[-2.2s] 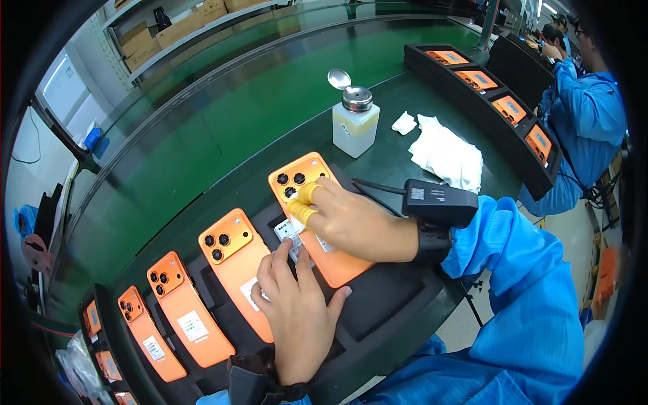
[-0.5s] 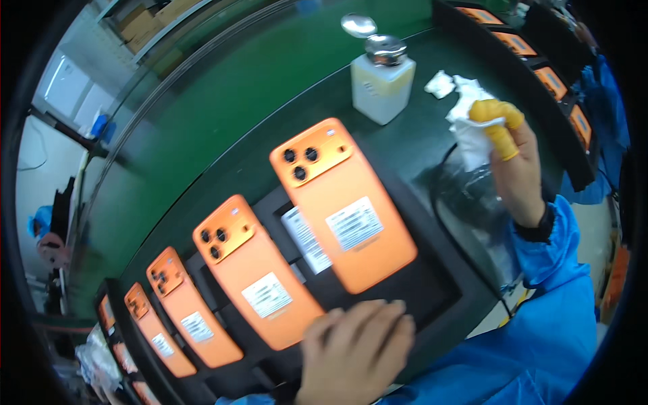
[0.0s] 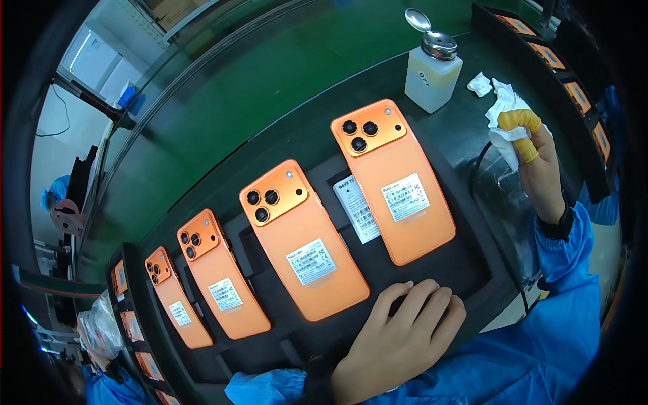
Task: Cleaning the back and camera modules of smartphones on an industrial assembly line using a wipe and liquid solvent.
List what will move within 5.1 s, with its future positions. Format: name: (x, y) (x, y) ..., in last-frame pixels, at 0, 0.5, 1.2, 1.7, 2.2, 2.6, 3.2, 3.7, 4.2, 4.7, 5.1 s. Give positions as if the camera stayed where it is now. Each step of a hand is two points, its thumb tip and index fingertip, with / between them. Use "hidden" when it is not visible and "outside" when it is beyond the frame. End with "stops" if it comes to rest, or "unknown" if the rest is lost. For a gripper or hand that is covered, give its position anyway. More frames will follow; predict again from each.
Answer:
small white cleaning wipe: (505, 143) (513, 139) (486, 145) (414, 146) (412, 175) (423, 255) (416, 221) (386, 254) (466, 234) (450, 241) (560, 242)
left hand: (441, 319)/(447, 305) (456, 316)/(462, 298) (443, 327)/(447, 307) (417, 303)/(379, 249) (396, 291)/(377, 259) (400, 295)/(384, 243) (394, 293)/(377, 245) (381, 288)/(376, 247) (420, 307)/(417, 268) (359, 355)/(362, 324) (339, 361)/(339, 338)
right hand: (514, 131)/(502, 115) (519, 129)/(508, 114) (486, 153)/(476, 115) (423, 155)/(412, 132) (439, 209)/(427, 191) (453, 283)/(439, 275) (445, 267)/(441, 247) (420, 289)/(416, 274) (468, 252)/(453, 249) (468, 251)/(459, 248) (550, 257)/(561, 243)

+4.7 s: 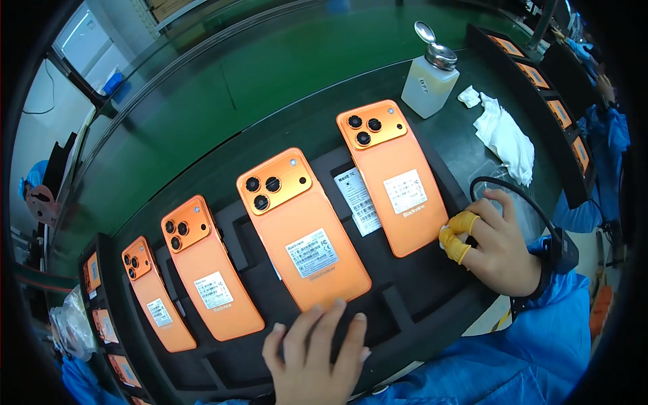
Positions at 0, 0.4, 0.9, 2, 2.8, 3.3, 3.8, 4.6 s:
small white cleaning wipe: (443, 239) (549, 234) hidden (389, 363) (317, 200) (312, 208) (307, 216) hidden
left hand: (357, 355)/(361, 321) (340, 362)/(340, 336) (329, 364)/(333, 343) (300, 357)/(304, 336) (304, 350)/(290, 309) (311, 353)/(293, 311) unknown
right hand: (460, 248)/(453, 245) (541, 249)/(551, 234) unknown

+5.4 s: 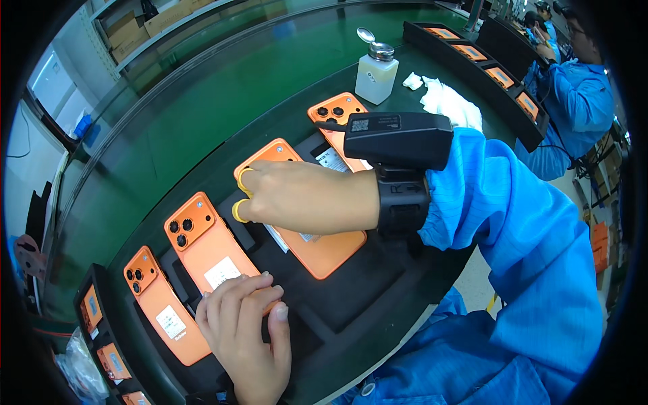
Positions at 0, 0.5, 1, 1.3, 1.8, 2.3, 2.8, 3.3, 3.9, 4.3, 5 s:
small white cleaning wipe: hidden hidden hidden hidden hidden hidden hidden hidden hidden (539, 252) (277, 277)
right hand: (273, 218)/(262, 209) (333, 298)/(326, 289) (367, 249)/(359, 242) (331, 272)/(325, 262) (333, 292)/(326, 289) (349, 218)/(341, 211) (357, 233)/(349, 228) (378, 315)/(369, 308) (414, 317)/(394, 310) (524, 276)/(540, 239) (295, 287)/(273, 273)

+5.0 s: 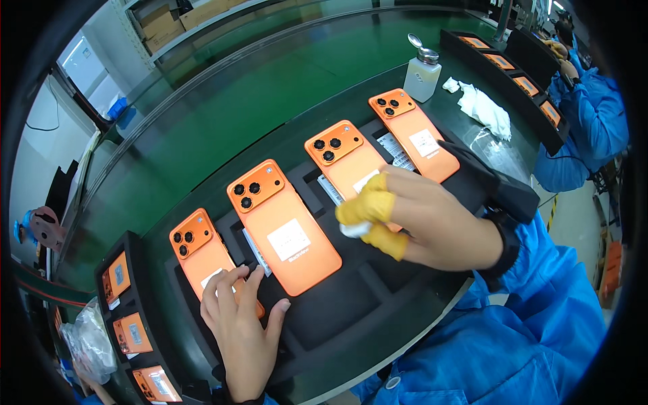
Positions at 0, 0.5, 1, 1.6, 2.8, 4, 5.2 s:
small white cleaning wipe: (354, 229) (296, 200) (293, 202) (289, 205) (317, 213) hidden hidden
left hand: (282, 307)/(259, 280) (289, 306)/(271, 277) (287, 308)/(272, 278) (283, 307)/(271, 279) (279, 306)/(273, 279) (231, 300)/(231, 292) (237, 302)/(233, 288)
right hand: (367, 242)/(354, 223) (307, 197)/(301, 190) (351, 275)/(345, 266) (303, 202)/(294, 194) (326, 207)/(317, 204) (338, 307)/(336, 301) (355, 271)/(347, 272)

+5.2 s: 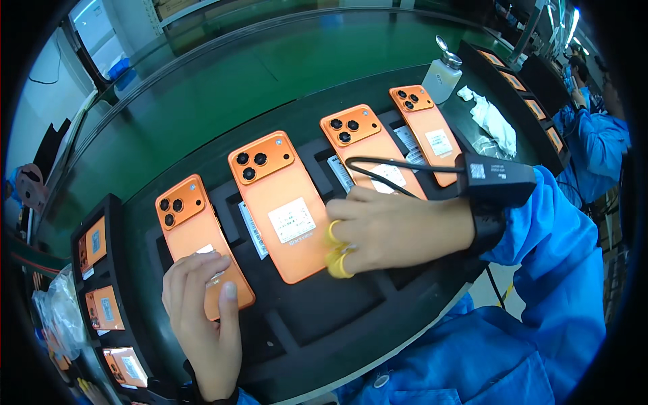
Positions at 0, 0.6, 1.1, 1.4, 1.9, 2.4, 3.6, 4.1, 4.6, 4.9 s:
small white cleaning wipe: hidden (304, 194) (181, 235) (185, 233) (206, 225) (230, 216) (228, 323) (182, 251) (218, 320) hidden
left hand: (225, 286)/(222, 269) (216, 332)/(175, 298) (225, 326)/(190, 296) (225, 324)/(190, 296) (223, 325)/(188, 297) (222, 327)/(188, 299) (219, 327)/(189, 299) (204, 329)/(174, 304) (188, 329)/(162, 309) (175, 328)/(156, 310)
right hand: (358, 263)/(349, 263) (324, 186)/(288, 172) (196, 223)/(179, 219) (192, 231)/(177, 221) (203, 243)/(187, 243) (247, 210)/(230, 213) (239, 309)/(224, 301) (189, 248)/(173, 249) (219, 313)/(212, 312) (248, 315)/(242, 315)

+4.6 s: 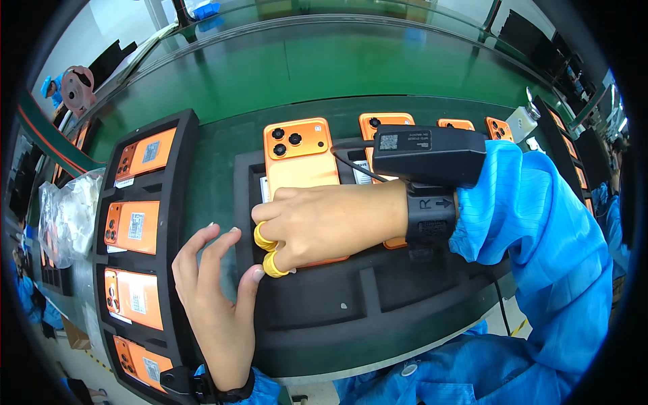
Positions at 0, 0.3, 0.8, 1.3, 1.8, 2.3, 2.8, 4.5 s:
small white cleaning wipe: (292, 270) hidden hidden hidden (336, 194) (328, 229) (319, 265) hidden
left hand: (253, 271)/(232, 240) (239, 266)/(225, 239) (241, 266)/(227, 239) (245, 267)/(230, 242) (245, 267)/(231, 243) (247, 269)/(232, 244) (252, 273)/(233, 250) (307, 279)/(255, 221)
right hand: (297, 262)/(287, 260) (333, 271)/(323, 270) (308, 266)/(296, 261) (365, 255)/(354, 249) (353, 193)/(343, 186) (340, 289)/(329, 279) (332, 260)/(324, 251) (604, 223)/(606, 210)

